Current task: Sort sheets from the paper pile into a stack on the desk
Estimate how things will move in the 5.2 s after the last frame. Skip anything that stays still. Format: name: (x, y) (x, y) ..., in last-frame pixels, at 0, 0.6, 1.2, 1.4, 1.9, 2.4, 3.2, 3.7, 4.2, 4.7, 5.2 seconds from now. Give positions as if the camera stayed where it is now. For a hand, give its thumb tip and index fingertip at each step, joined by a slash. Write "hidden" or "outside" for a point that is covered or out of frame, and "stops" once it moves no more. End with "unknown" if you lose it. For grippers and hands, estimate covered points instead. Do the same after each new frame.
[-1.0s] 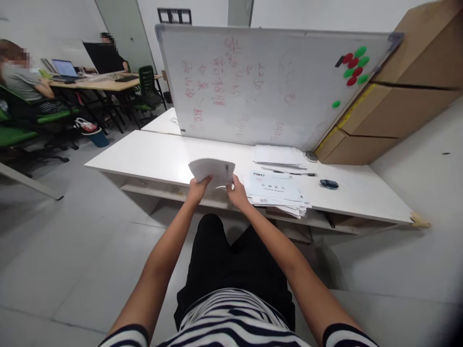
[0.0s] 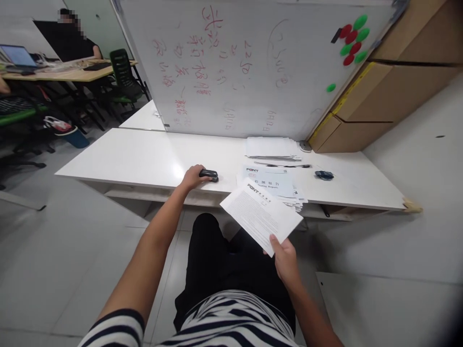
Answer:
white printed sheets with PONY header: (260, 213) (239, 201) (221, 204) (223, 204) (222, 204) (249, 191) (287, 206) (283, 207) (268, 183) (262, 185) (266, 190)
black stapler: (207, 175) (207, 179) (209, 181) (214, 182) (212, 181) (210, 172) stops
left hand: (211, 177)/(206, 173) (212, 183)/(207, 179) (218, 167)/(212, 169) (222, 170)/(218, 168) (216, 168)/(215, 170) (217, 175)/(211, 173) stops
right hand: (270, 234)/(267, 229) (250, 217)/(248, 212) (235, 214)/(232, 213) (234, 215)/(230, 214) (237, 213)/(232, 211) (273, 199)/(267, 194) (311, 216)/(306, 215) (309, 217)/(305, 216) (289, 185)/(295, 177) (268, 170)/(268, 166) (264, 173)/(265, 169)

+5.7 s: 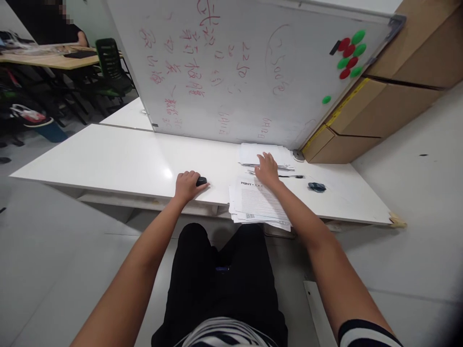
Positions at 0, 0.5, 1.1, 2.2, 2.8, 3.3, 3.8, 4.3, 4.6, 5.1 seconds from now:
black stapler: (200, 180) (199, 182) (199, 180) (198, 180) (189, 179) stops
sheets with light blue PONY cover: (263, 152) (259, 155) (262, 154) (292, 130) (265, 183) (366, 218) (423, 310) (382, 261) (295, 225) (252, 245)
single white sheet: hidden hidden hidden (274, 148) (257, 217) (254, 181) (264, 128) (266, 155) stops
left hand: (207, 184)/(199, 182) (207, 184)/(198, 182) (207, 184)/(199, 182) (206, 183)/(198, 180) (259, 215)/(257, 207) (248, 184)/(241, 185) (269, 138)/(261, 140) (299, 168)/(289, 156) (270, 230)/(275, 225) (230, 257)/(230, 242)
right hand: (256, 168)/(258, 157) (258, 164)/(256, 161) (256, 164)/(258, 163) (296, 140)/(298, 150) (283, 188)/(278, 197) (392, 250)/(381, 234) (433, 339)/(423, 330) (386, 290)/(372, 278) (264, 265)/(278, 246) (284, 253)/(283, 239)

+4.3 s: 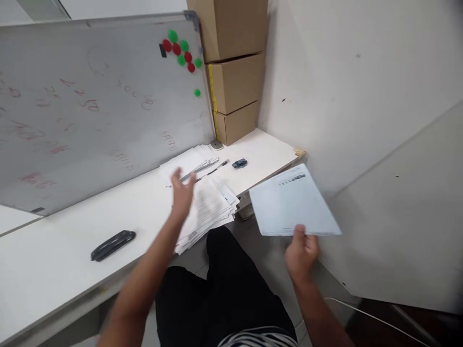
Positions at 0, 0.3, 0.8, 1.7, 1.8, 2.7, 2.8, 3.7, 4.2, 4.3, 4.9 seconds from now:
black stapler: (113, 245) (113, 245) (113, 245) (113, 245) (113, 245) (128, 254) (128, 253) (127, 255) (127, 258) (130, 256) (133, 247)
sheets with light blue PONY cover: (291, 204) (210, 226) (199, 257) (192, 218) (194, 216) (188, 253) (183, 253) (173, 262) (168, 265) (167, 263) (218, 224)
left hand: (193, 175)/(186, 166) (178, 264)/(196, 245) (145, 334)/(156, 303) (160, 248)/(163, 241) (160, 251)/(164, 243) (132, 256)/(126, 249) (132, 257)/(126, 250) (144, 232)/(139, 225) (110, 245)/(124, 233) (119, 250)/(131, 244) (116, 245)/(125, 251)
right hand: (301, 228)/(295, 221) (202, 296)/(191, 275) (213, 267)/(213, 250) (202, 231)/(203, 220) (206, 233)/(208, 222) (197, 269)/(200, 260) (191, 266)/(195, 257) (169, 281)/(171, 269) (162, 284)/(169, 278) (163, 281)/(168, 274) (223, 244)/(228, 241)

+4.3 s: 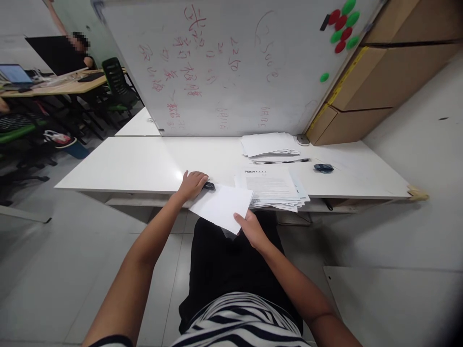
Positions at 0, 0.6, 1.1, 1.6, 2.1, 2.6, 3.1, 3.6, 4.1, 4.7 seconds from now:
sheets with light blue PONY cover: (223, 206) (274, 204) (272, 204) (264, 184) stops
right hand: (234, 212)/(233, 212) (289, 218)/(286, 221) (292, 216)/(290, 219) (285, 183)/(289, 174) (265, 159)/(259, 148) (264, 153)/(263, 153) (267, 154)/(263, 154) (267, 155)/(263, 154) (266, 153)/(263, 152) (266, 140)/(268, 141)

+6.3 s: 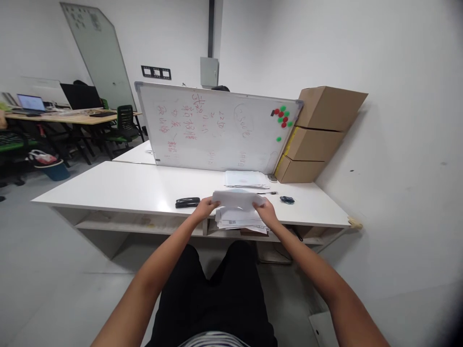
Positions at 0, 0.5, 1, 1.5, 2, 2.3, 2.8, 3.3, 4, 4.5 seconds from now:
black stapler: (187, 202) (187, 202) (187, 202) (187, 202) (187, 202) (187, 202) (187, 202) (192, 197) (191, 201) (195, 208)
bunch of plain white sheets: (238, 200) (240, 201) (230, 249) (211, 291) (218, 279) (220, 276) (237, 236) (223, 208) (214, 211) (213, 218)
left hand: (222, 202)/(221, 202) (222, 203)/(215, 212) (218, 246)/(219, 244) (200, 284)/(205, 268) (202, 278)/(208, 272) (204, 276)/(208, 272) (198, 210)/(197, 204) (194, 199)/(192, 199) (195, 204)/(195, 203) (204, 190)/(202, 193)
right hand: (254, 201)/(256, 199) (253, 209)/(252, 211) (251, 266)/(254, 267) (237, 301)/(231, 292) (240, 293)/(231, 283) (241, 292)/(232, 284) (248, 247)/(249, 246) (233, 216)/(231, 221) (224, 215)/(223, 221) (223, 224)/(221, 228)

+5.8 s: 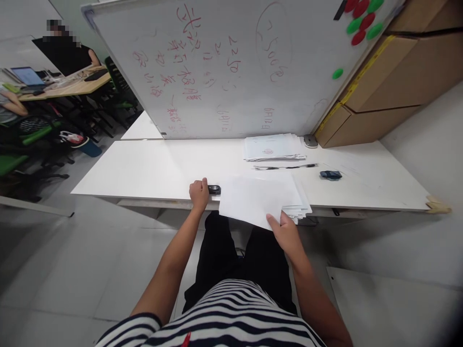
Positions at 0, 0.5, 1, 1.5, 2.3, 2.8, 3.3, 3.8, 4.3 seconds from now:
bunch of plain white sheets: (252, 201) (259, 203) (259, 204) (258, 203) (265, 193) stops
right hand: (268, 214)/(267, 206) (280, 215)/(278, 209) (279, 216)/(278, 209) (277, 216)/(277, 208) (288, 196)/(292, 196) (287, 194)/(296, 181) (262, 158)/(262, 154) stops

